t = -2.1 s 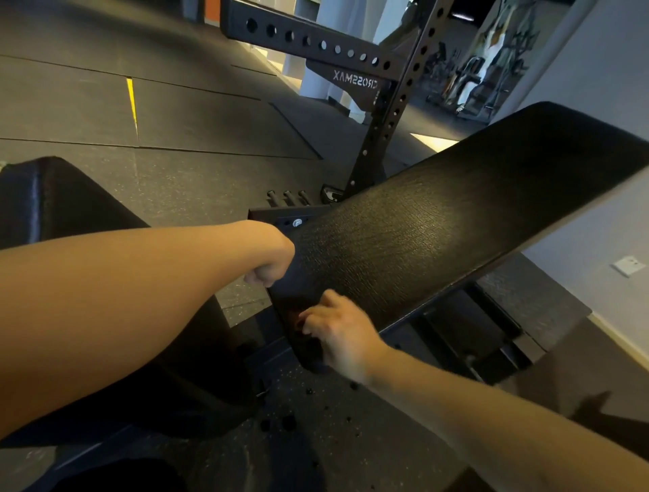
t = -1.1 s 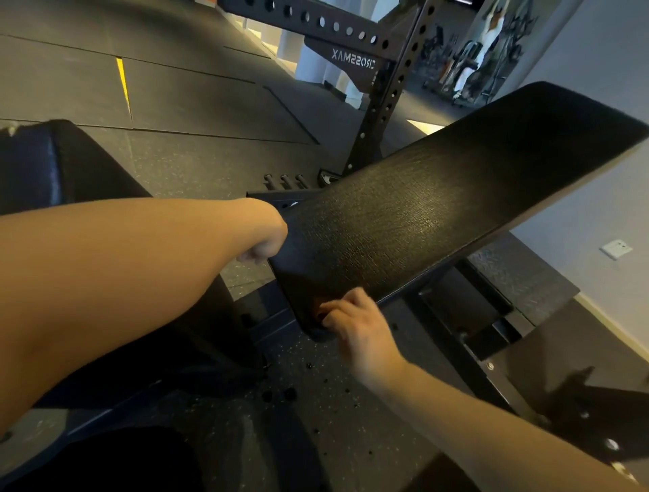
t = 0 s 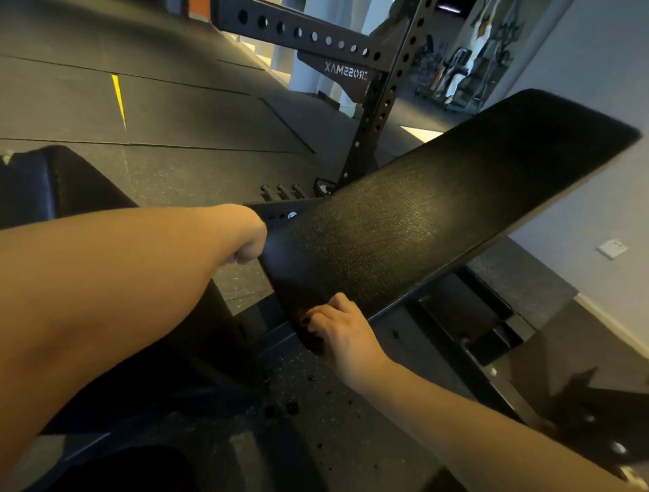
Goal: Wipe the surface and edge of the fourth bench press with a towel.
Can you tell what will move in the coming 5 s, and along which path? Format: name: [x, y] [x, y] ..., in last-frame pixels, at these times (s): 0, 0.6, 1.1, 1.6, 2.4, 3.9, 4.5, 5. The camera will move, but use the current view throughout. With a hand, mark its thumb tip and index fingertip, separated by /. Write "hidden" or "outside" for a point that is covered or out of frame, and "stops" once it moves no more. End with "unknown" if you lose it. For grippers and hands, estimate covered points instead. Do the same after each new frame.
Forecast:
dark brown towel: [307, 324] [366, 300] [428, 294] [446, 300] [430, 304] [529, 240] [606, 204] outside
left hand: [240, 259]/[232, 258] [312, 269]/[311, 271] [443, 248]/[426, 275] [468, 255]/[447, 272] [431, 311]/[417, 266] [530, 231]/[530, 232] [564, 198]/[569, 180] [564, 198]/[565, 183]
right hand: [319, 351]/[310, 334] [375, 320]/[367, 310] [456, 277]/[449, 268] [470, 290]/[482, 276] [460, 322]/[472, 272] [542, 229]/[531, 225] [607, 200]/[623, 210] [648, 156]/outside

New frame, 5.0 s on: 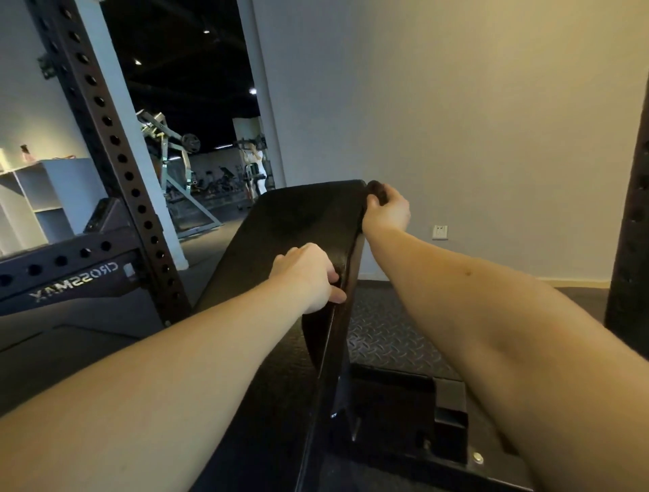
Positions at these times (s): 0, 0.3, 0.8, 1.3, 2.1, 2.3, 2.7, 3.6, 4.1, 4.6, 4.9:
dark brown towel: [375, 195] [372, 186] [369, 222] [363, 254] [371, 221] [372, 220] [366, 245] [364, 245] [363, 255] [349, 319] [360, 266]
left hand: [344, 289]/[335, 269] [346, 289]/[337, 268] [346, 291]/[337, 273] [345, 292]/[334, 272] [344, 290]/[335, 271] [343, 291]/[328, 269] [344, 288]/[333, 271] [342, 286]/[335, 269] [319, 301]/[313, 291] [311, 337]/[319, 322] [309, 353]/[320, 325]
right hand: [374, 199]/[374, 187] [374, 189]/[371, 180] [370, 227]/[366, 216] [362, 256]/[361, 246] [364, 227]/[364, 215] [367, 224]/[366, 214] [362, 250]/[360, 237] [360, 249]/[358, 242] [360, 260]/[359, 251] [343, 324]/[342, 312] [359, 268]/[357, 264]

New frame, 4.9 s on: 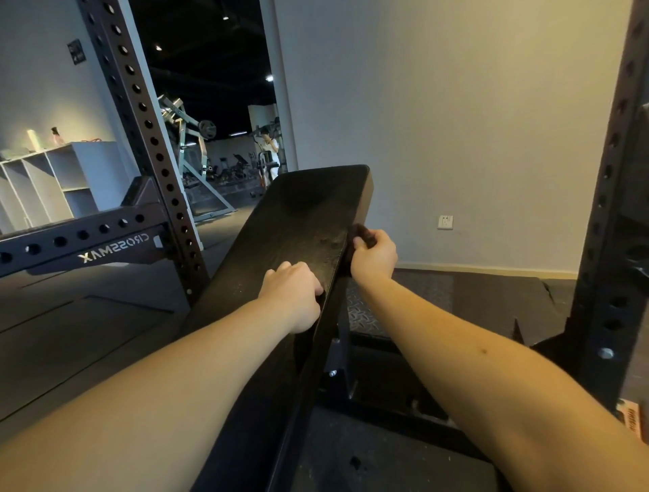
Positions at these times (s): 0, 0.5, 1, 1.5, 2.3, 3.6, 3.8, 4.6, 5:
dark brown towel: [361, 237] [359, 239] [321, 271] [349, 259] [345, 318] [327, 348] [330, 350] [342, 322] [324, 403]
left hand: [315, 301]/[325, 282] [318, 309]/[326, 287] [309, 302]/[314, 293] [306, 302]/[311, 299] [312, 323]/[315, 313] [301, 362]/[307, 337] [303, 366]/[306, 339] [296, 390]/[299, 377] [283, 400]/[294, 372]
right hand: [360, 239]/[358, 235] [357, 242]/[358, 234] [321, 270]/[316, 253] [348, 262]/[348, 253] [335, 317]/[338, 310] [321, 348]/[327, 330] [322, 352]/[326, 334] [334, 329]/[337, 314] [310, 405]/[315, 391]

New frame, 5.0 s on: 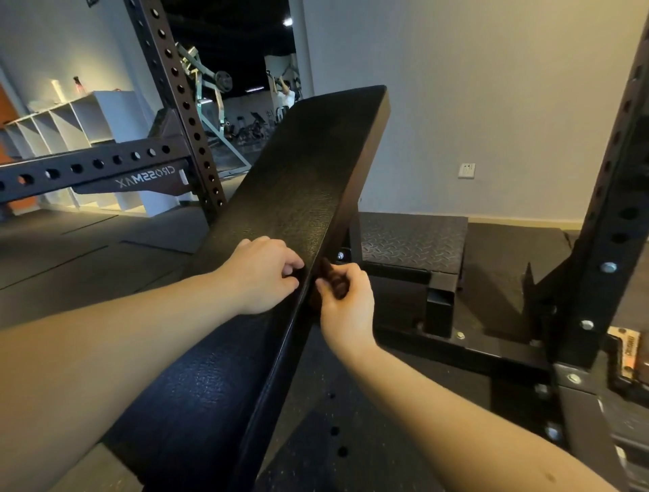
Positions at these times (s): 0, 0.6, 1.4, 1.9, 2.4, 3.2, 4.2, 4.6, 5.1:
dark brown towel: [333, 279] [327, 281] [340, 262] [322, 312] [329, 306] [316, 313] [321, 300] [288, 391] [301, 375]
left hand: [298, 272]/[308, 255] [295, 291]/[308, 268] [281, 305]/[294, 293] [288, 304]/[294, 297] [282, 311]/[293, 296] [279, 322]/[284, 318] [266, 376]/[265, 377] [258, 389]/[255, 392] [253, 402]/[252, 402]
right hand: [320, 280]/[325, 269] [318, 282]/[320, 265] [331, 267]/[335, 250] [312, 313]/[316, 301] [319, 306]/[321, 295] [307, 320]/[309, 308] [310, 302]/[317, 288] [281, 399]/[284, 389] [293, 380]/[298, 371]

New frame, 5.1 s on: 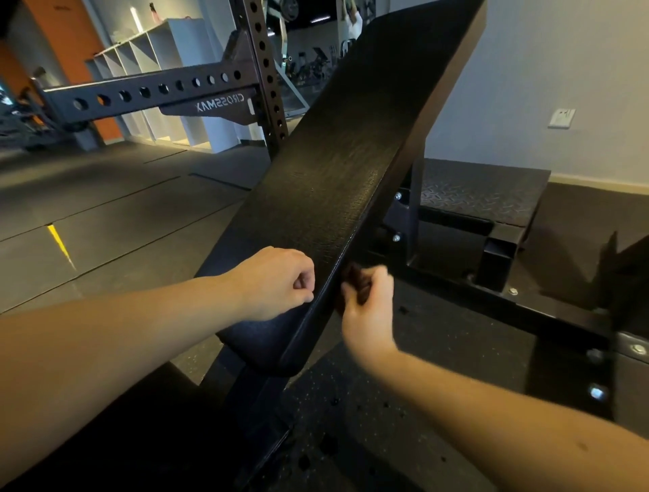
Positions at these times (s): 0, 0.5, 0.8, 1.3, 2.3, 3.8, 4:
dark brown towel: [356, 283] [375, 237] [329, 323] [311, 343] [335, 316] [291, 401] [280, 416]
left hand: [314, 294]/[314, 293] [309, 300]/[308, 302] [305, 302]/[303, 302] [292, 321]/[294, 316] [261, 328]/[261, 335] [269, 326]/[270, 323] [255, 327]/[256, 323]
right hand: [348, 286]/[354, 278] [366, 240]/[375, 232] [320, 323]/[327, 315] [305, 348]/[308, 331] [321, 319]/[329, 304] [288, 396]/[288, 379] [277, 417]/[279, 395]

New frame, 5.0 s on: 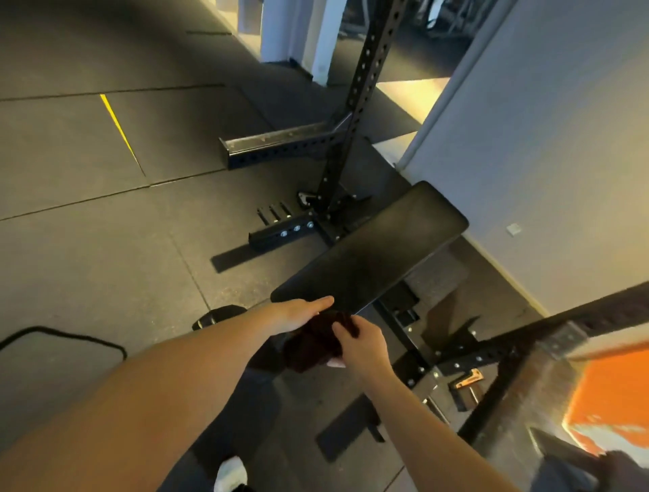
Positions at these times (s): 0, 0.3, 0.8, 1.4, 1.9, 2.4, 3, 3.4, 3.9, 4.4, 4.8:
dark brown towel: [316, 341] [317, 356] [264, 451] outside [52, 140] [219, 128] [310, 142] [338, 138] [398, 147] [427, 171] [437, 186]
left hand: [336, 296]/[324, 331] [351, 319]/[334, 350] outside/[265, 423] [4, 198]/[21, 210] [45, 128]/[79, 149] [226, 124]/[218, 127] [316, 129]/[316, 143] [332, 134]/[347, 132] [396, 139]/[393, 138] [421, 171]/[423, 168] [436, 178]/[437, 182]
right hand: [336, 324]/[331, 321] [347, 336]/[349, 343] [287, 422]/[291, 420] [0, 216]/[30, 205] [70, 126]/[75, 130] [226, 119]/[231, 115] [321, 132]/[358, 144] [336, 135]/[360, 135] [405, 151]/[405, 158] [435, 174]/[428, 176] [441, 189]/[448, 187]

